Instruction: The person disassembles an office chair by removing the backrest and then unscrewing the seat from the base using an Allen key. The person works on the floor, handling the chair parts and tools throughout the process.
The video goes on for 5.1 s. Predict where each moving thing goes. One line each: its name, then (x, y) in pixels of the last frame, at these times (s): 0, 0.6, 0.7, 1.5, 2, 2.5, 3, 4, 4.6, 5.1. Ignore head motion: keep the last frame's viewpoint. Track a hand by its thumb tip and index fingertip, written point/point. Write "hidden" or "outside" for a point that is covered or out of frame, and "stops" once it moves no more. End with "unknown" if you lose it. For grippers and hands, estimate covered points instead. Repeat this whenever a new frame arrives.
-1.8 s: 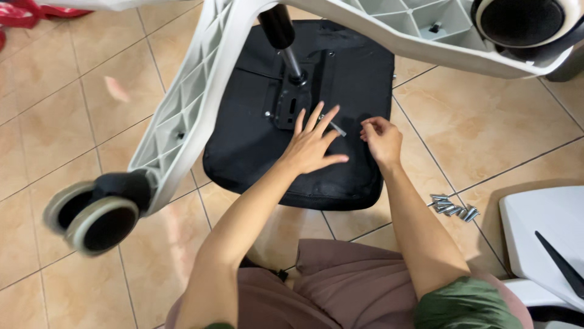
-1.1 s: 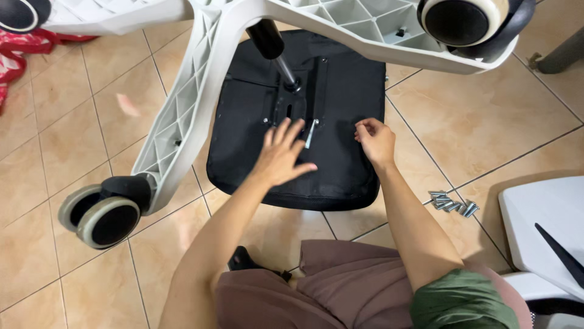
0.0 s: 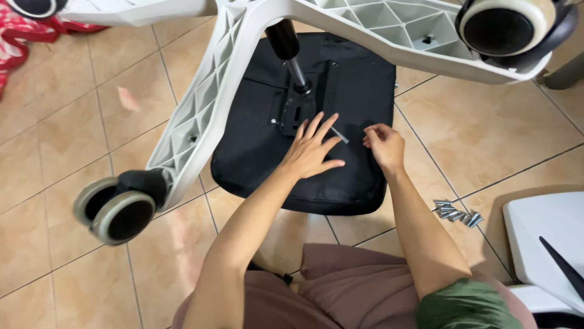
silver Allen key: (338, 133) (311, 126) (315, 136) (310, 125) (342, 115) (318, 100) (333, 145) (334, 180) (345, 176) (319, 206)
white wheeled chair base with gas lift: (257, 7) (257, 7) (257, 7) (257, 7) (257, 7) (257, 7) (257, 7) (257, 7) (257, 7) (264, 19)
silver bolt: hidden (323, 125) (322, 124) (319, 125) (320, 123) (320, 121) (341, 146) (466, 200) hidden hidden
left hand: (342, 165)/(337, 139) (309, 150)/(297, 128) (314, 165)/(304, 144) (313, 149)/(296, 124) (328, 130)/(338, 117) (322, 120)/(325, 113) (330, 145)/(330, 138) (346, 190)/(343, 181) (338, 189)/(340, 183) (261, 148)/(250, 143)
right hand: (369, 128)/(365, 130) (367, 128)/(363, 131) (367, 128)/(364, 130) (365, 127)/(361, 130) (364, 127)/(361, 129) (362, 126)/(359, 128) (350, 139)/(344, 140) (466, 199)/(471, 198) (399, 163)/(402, 153) (330, 212)/(329, 222)

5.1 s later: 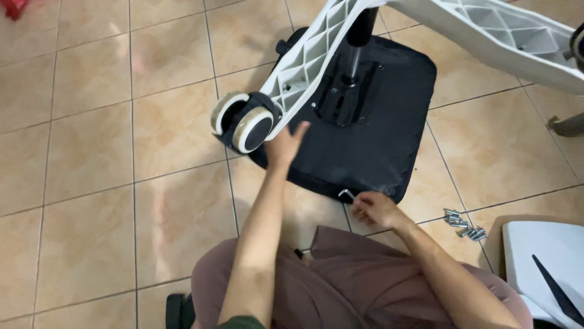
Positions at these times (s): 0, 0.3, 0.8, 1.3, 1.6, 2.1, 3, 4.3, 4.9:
silver Allen key: (348, 194) (351, 187) (451, 133) (386, 138) (371, 124) (370, 121) (369, 123) hidden (346, 123)
black seat cushion: (347, 117) (347, 118) (364, 108) (355, 107) (359, 111) stops
white wheeled chair base with gas lift: (365, 5) outside outside (379, 1) (373, 14) (373, 14) (350, 14) (372, 14) (372, 14)
silver bolt: (313, 105) (313, 105) (313, 105) (313, 105) (313, 105) (313, 105) (313, 105) hidden (353, 124)
left hand: (309, 127)/(296, 121) (261, 137)/(255, 144) (337, 173)/(329, 181) (378, 182)/(363, 207) (347, 153)/(336, 155) (350, 156)/(341, 152) (226, 110)/(172, 101) (358, 102)/(355, 106) (336, 129)/(341, 118)
right hand: (358, 202)/(355, 210) (357, 198)/(353, 204) (448, 141)/(442, 143) (393, 147)/(395, 145) (376, 128)/(378, 127) (377, 125)/(378, 122) (375, 125)/(378, 127) (360, 174)/(380, 147) (375, 161)/(379, 153)

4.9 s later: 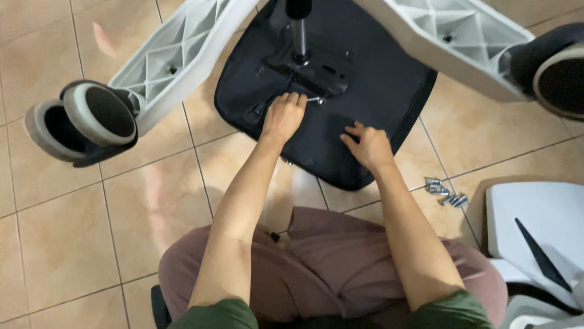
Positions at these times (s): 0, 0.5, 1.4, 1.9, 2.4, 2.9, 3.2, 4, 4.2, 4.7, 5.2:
silver Allen key: (311, 100) (325, 99) (332, 106) (317, 101) (332, 108) (314, 97) (333, 106) (331, 108) (347, 95) (318, 104) hidden
left hand: (301, 107)/(306, 95) (349, 125)/(358, 105) (332, 131)/(346, 114) (316, 104)/(322, 83) (336, 137)/(349, 115) (314, 115)/(314, 79) (341, 145)/(352, 108) (337, 150)/(351, 115) (345, 136)/(361, 95) (308, 142)/(315, 103) (337, 107)/(345, 66)
right hand: (344, 139)/(349, 129) (358, 132)/(357, 123) (348, 137)/(350, 127) (349, 134)/(349, 128) (350, 135)/(350, 129) (347, 132)/(348, 129) (350, 133)/(351, 127) (346, 130)/(350, 129) (350, 127)/(352, 128) (345, 131)/(351, 129) (342, 128)/(348, 128)

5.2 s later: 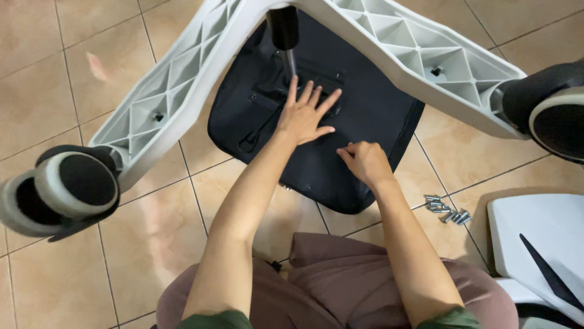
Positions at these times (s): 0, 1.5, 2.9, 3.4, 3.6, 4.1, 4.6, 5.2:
silver Allen key: hidden (330, 113) hidden (307, 159) (314, 190) (312, 209) (319, 211) (307, 169)
white wheeled chair base with gas lift: (281, 3) (281, 3) (281, 3) (281, 3) (281, 3) (281, 3) (281, 3) outside
silver bolt: hidden hidden (318, 125) (324, 136) (324, 167) (480, 196) (458, 197) hidden
left hand: (333, 130)/(339, 90) (341, 139)/(348, 103) (317, 128)/(314, 122) (319, 137)/(320, 133) (316, 166)/(322, 163) (314, 188)/(319, 185) (320, 189)/(327, 187) (315, 163)/(318, 160)
right hand: (339, 151)/(345, 151) (341, 156)/(344, 152) (337, 152)/(344, 153) (336, 148)/(336, 140) (330, 166)/(326, 162) (484, 193)/(485, 193) (457, 192)/(461, 186) (278, 83)/(263, 69)

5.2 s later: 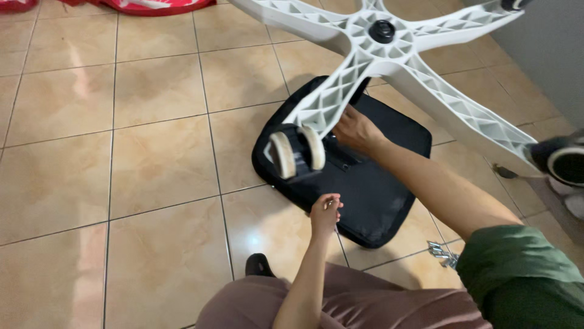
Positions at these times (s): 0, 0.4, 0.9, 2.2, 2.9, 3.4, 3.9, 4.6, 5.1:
silver Allen key: (328, 203) hidden hidden (236, 185) (294, 175) hidden hidden hidden hidden
black seat cushion: (342, 162) (342, 162) (342, 162) (306, 134) (260, 126) (233, 124) (227, 136) (243, 140) (267, 126)
white wheeled chair base with gas lift: (381, 35) (395, 28) (449, 63) (499, 150) (440, 140) (397, 128) (395, 125) (408, 140) (408, 140)
left hand: (337, 199)/(339, 197) (340, 192)/(333, 183) (344, 192)/(326, 191) (266, 194)/(271, 171) (329, 180)/(329, 170) (271, 205)/(275, 189) (225, 229)/(238, 217) (198, 205)/(169, 190) (213, 205)/(188, 195)
right hand: (339, 126)/(331, 114) (313, 102)/(310, 95) (357, 124)/(363, 122) (477, 54)/(472, 61) (452, 74)/(452, 81) (414, 78)/(416, 90) (412, 79)/(420, 80) (299, 138)/(318, 143) (328, 133)/(328, 122)

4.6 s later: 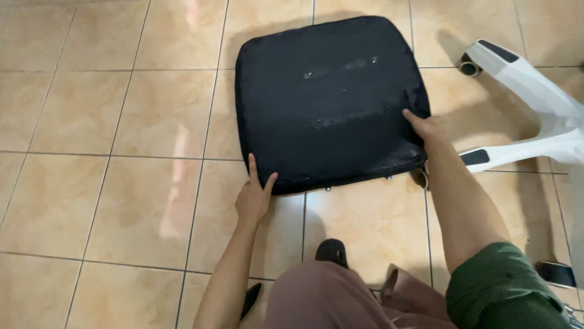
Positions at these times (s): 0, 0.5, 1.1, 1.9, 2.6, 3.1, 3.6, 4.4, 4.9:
silver Allen key: hidden hidden (136, 219) hidden hidden hidden hidden hidden outside
black seat cushion: (332, 104) (366, 93) (291, 130) (275, 142) stops
pair of black pointed plastic covers: (251, 298) (251, 298) (251, 298) (251, 298) (257, 308) (210, 273) (493, 251) (481, 262) (481, 262)
left hand: (275, 175)/(249, 152) (290, 177)/(265, 159) (85, 218)/(135, 185) (219, 206)/(203, 186) (264, 305)/(249, 283) (248, 266)/(228, 251) (473, 259)/(483, 229) (551, 291)/(558, 288) outside
right hand: (403, 112)/(424, 121) (457, 116)/(456, 99) (308, 230)/(294, 193) (351, 178)/(332, 172) outside outside outside outside outside

